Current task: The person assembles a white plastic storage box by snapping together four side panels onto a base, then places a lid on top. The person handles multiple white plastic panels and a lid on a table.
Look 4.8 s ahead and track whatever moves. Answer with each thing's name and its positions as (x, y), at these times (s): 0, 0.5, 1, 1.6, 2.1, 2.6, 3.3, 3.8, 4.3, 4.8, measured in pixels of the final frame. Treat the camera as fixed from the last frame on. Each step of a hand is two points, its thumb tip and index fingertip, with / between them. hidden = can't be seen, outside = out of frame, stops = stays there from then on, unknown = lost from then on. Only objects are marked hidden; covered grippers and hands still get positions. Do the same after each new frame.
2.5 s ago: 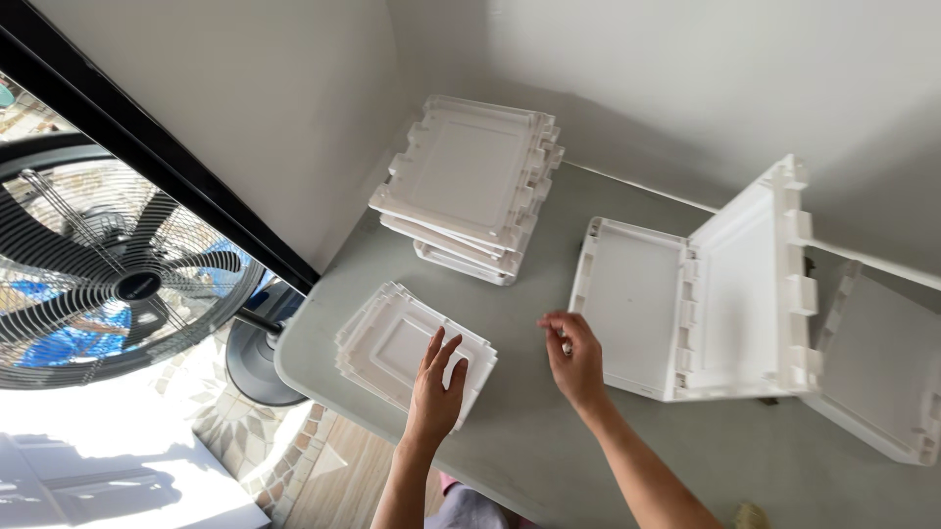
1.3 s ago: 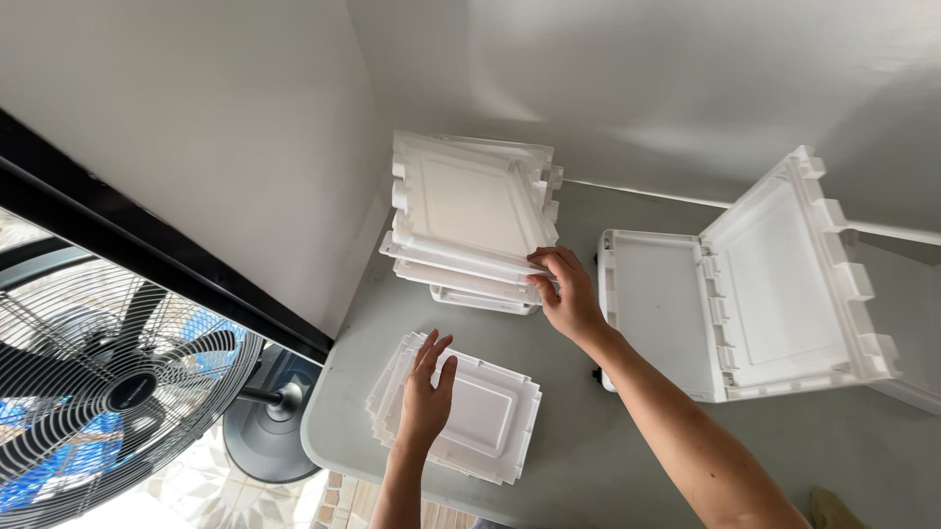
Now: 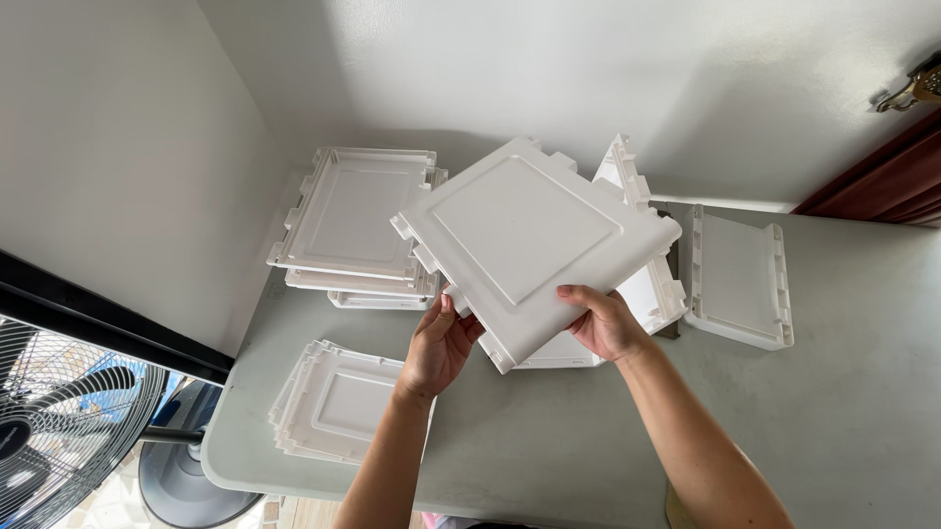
large white side panel: (529, 235) (574, 223) (548, 239) (544, 245) (532, 244) (530, 243) (528, 248) (475, 265) (442, 307) (424, 255)
left hand: (445, 295)/(469, 271) (463, 325)/(464, 309) (441, 332)/(446, 317) (440, 331)/(444, 318) (443, 333)/(448, 320) (443, 332)/(449, 319) (446, 329)/(451, 316) (386, 248)/(424, 246) (364, 249)/(380, 249) (375, 257)/(368, 219)
right hand: (568, 285)/(551, 272) (553, 308)/(555, 304) (530, 320)/(534, 314) (524, 330)/(530, 328) (513, 330)/(521, 323) (515, 330)/(526, 315) (511, 332)/(522, 320) (532, 331)/(529, 321) (526, 318)/(536, 322) (519, 274)/(504, 255)

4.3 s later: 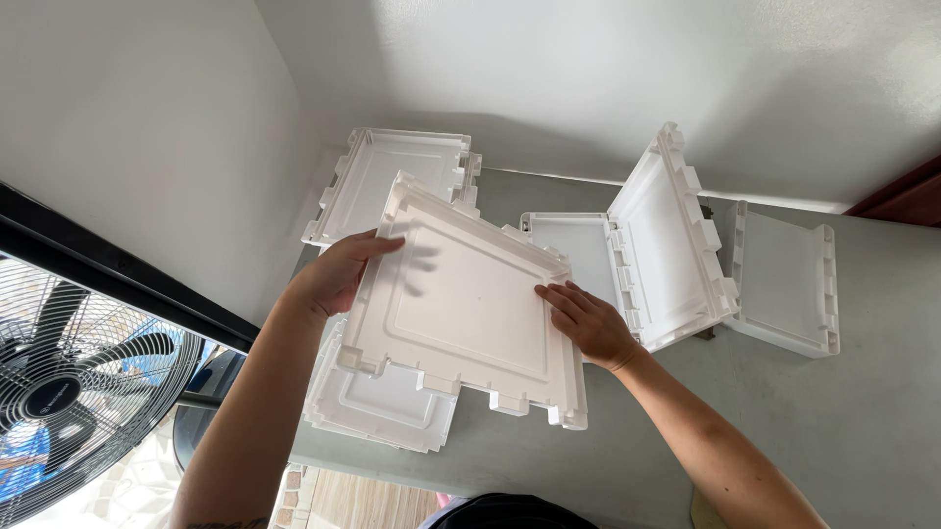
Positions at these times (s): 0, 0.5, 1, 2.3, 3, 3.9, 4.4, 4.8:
white box base with attached side wall: (625, 267) (625, 267) (625, 267) (625, 267) (625, 267) (625, 267) (653, 276) (690, 277)
large white side panel: (470, 301) (458, 249) (487, 183) (582, 244) (569, 247) (534, 240) (514, 240) (526, 230)
left hand: (396, 240)/(411, 240) (407, 249)/(401, 210) (485, 273)/(477, 223) (490, 336)/(462, 297) (483, 339)/(466, 301) (531, 353)/(513, 307) (552, 356)/(522, 314) (587, 308)/(545, 261)
right hand: (554, 315)/(564, 319) (549, 271)/(535, 251) (474, 261)/(483, 242) (592, 297)/(598, 321) (570, 304)/(578, 324) (542, 333)/(560, 311) (644, 386)/(664, 374) (689, 305)/(729, 272)

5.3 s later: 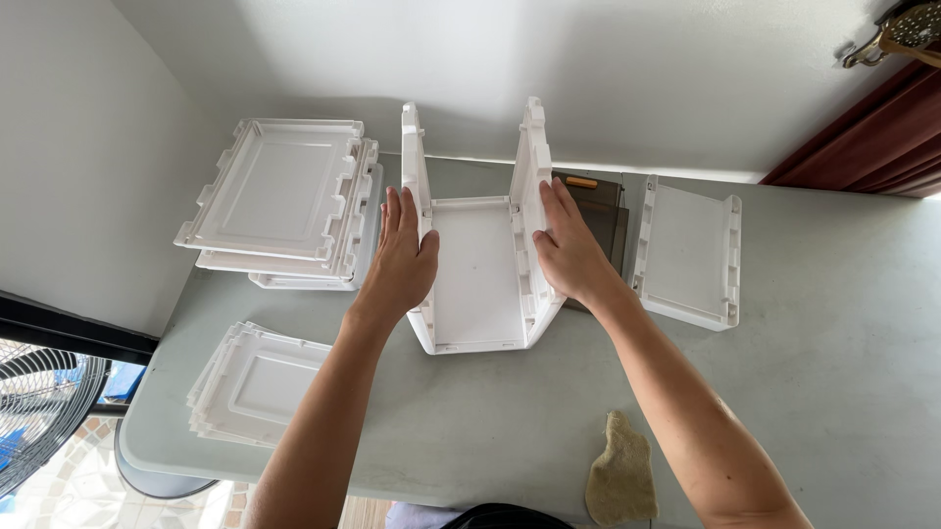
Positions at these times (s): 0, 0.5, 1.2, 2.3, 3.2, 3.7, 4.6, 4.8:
white box base with attached side wall: (515, 264) (511, 259) (513, 264) (504, 260) (504, 260) (504, 260) (504, 260) (490, 251)
large white side panel: (416, 206) (420, 202) (413, 212) (402, 235) stops
small white end panel: (276, 388) (276, 388) (276, 388) (276, 388) (281, 390) (303, 424) (606, 372) (636, 350)
left hand: (430, 234)/(400, 191) (430, 227)/(413, 192) (421, 241)/(398, 208) (240, 437)/(248, 408) (199, 465)/(212, 441) (249, 448)/(264, 428) (489, 358)/(495, 325) (564, 301)/(531, 251)
right hand: (538, 231)/(546, 182) (531, 224)/(537, 188) (537, 228)/(536, 200) (361, 399)/(367, 379) (352, 383)/(359, 366) (387, 381)/(381, 360) (644, 340)/(629, 325) (681, 319)/(662, 306)

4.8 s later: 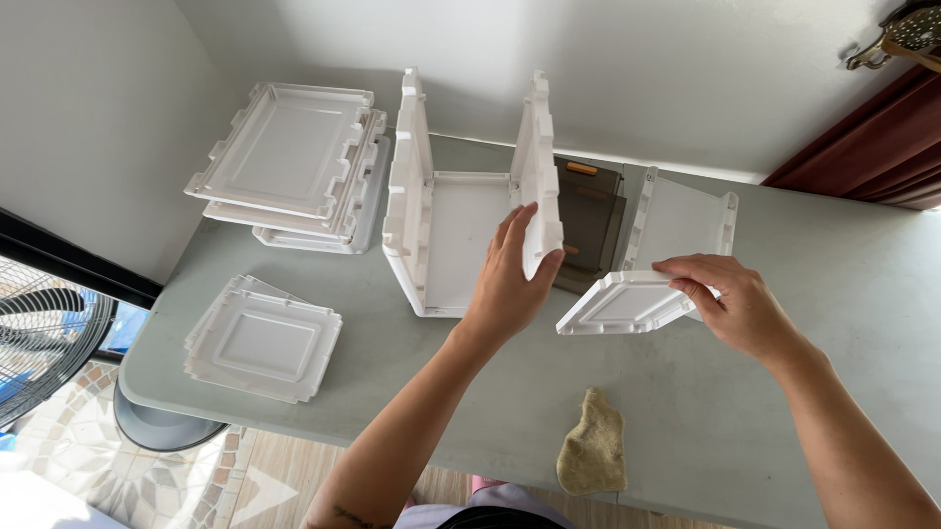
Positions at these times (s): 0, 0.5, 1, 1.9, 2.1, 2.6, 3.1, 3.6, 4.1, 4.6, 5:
white box base with attached side wall: (497, 220) (481, 214) (491, 258) (506, 259) (534, 267) (490, 259) (461, 235) (491, 228) (461, 194) (432, 146) (413, 131)
large white side panel: (409, 191) (395, 189) (411, 184) (503, 150) (509, 145) (498, 150) (532, 153) (551, 152) (553, 137) (525, 112) (509, 105)
small white end panel: (625, 303) (655, 295) (650, 301) (650, 298) (648, 297) (669, 291) (656, 310) (573, 310) (499, 260) (457, 219) (449, 210)
left hand: (558, 252)/(531, 204) (512, 267)/(497, 210) (453, 303)/(469, 253) (432, 232)/(444, 174) (531, 221)/(532, 156) (625, 249)/(611, 213) (574, 267)/(552, 248) (480, 211)/(475, 187) (431, 169)/(421, 146) (421, 167)/(421, 150) (418, 165)/(419, 159)
right hand: (674, 284)/(657, 271) (702, 277)/(687, 266) (694, 277)/(680, 266) (693, 273)/(680, 261) (692, 273)/(678, 261) (720, 269)/(705, 275) (712, 295)/(669, 286) (618, 309)/(597, 293) (541, 252)/(500, 229) (491, 215)/(453, 189) (497, 203)/(455, 181)

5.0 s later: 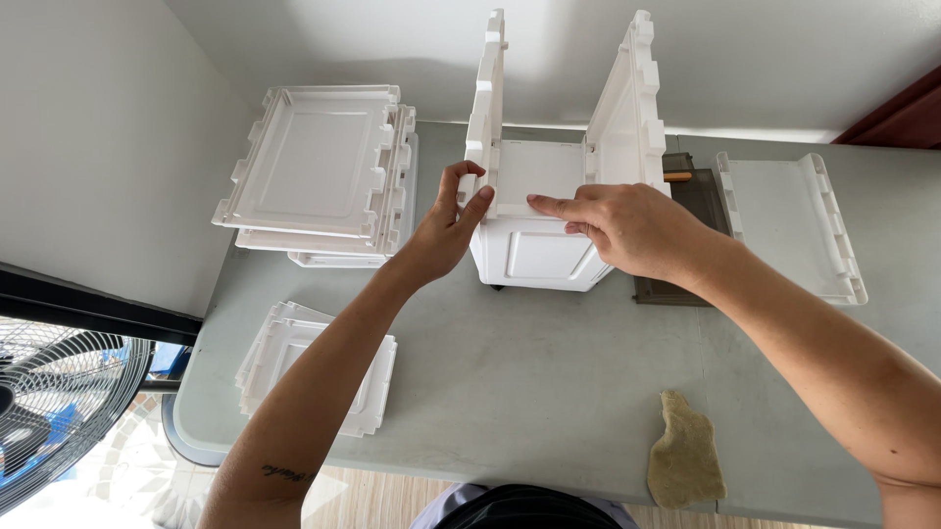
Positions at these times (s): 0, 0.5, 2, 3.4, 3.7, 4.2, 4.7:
left hand: (486, 188)/(479, 176) (484, 189)/(475, 178) (465, 180)/(482, 175) (464, 180)/(478, 175) (466, 179)/(478, 174) stops
right hand: (582, 225)/(531, 204) (584, 224)/(544, 193) (586, 204)/(530, 180) (558, 230)/(515, 205) (561, 228)/(515, 204) (559, 237)/(515, 200) (565, 230)/(518, 201)

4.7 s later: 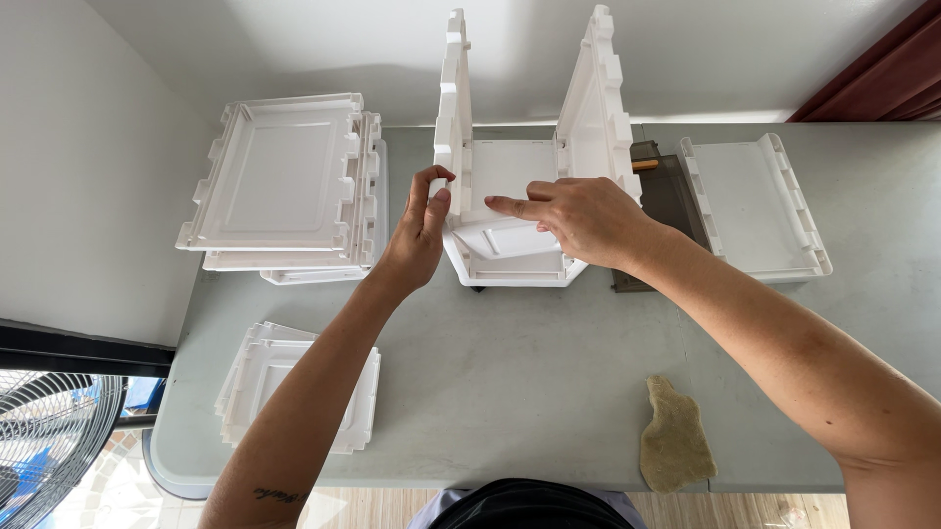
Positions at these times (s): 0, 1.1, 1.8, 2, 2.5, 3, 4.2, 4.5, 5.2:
small white end panel: (512, 238) (523, 214) (522, 231) (522, 237) (518, 248) stops
right hand: (540, 228)/(490, 202) (557, 190)/(501, 150) (554, 213)/(508, 172) (545, 224)/(534, 190) (544, 232)/(538, 204) (546, 236)/(547, 213) (545, 236)/(532, 213) (545, 238)/(531, 215) (541, 228)/(522, 209)

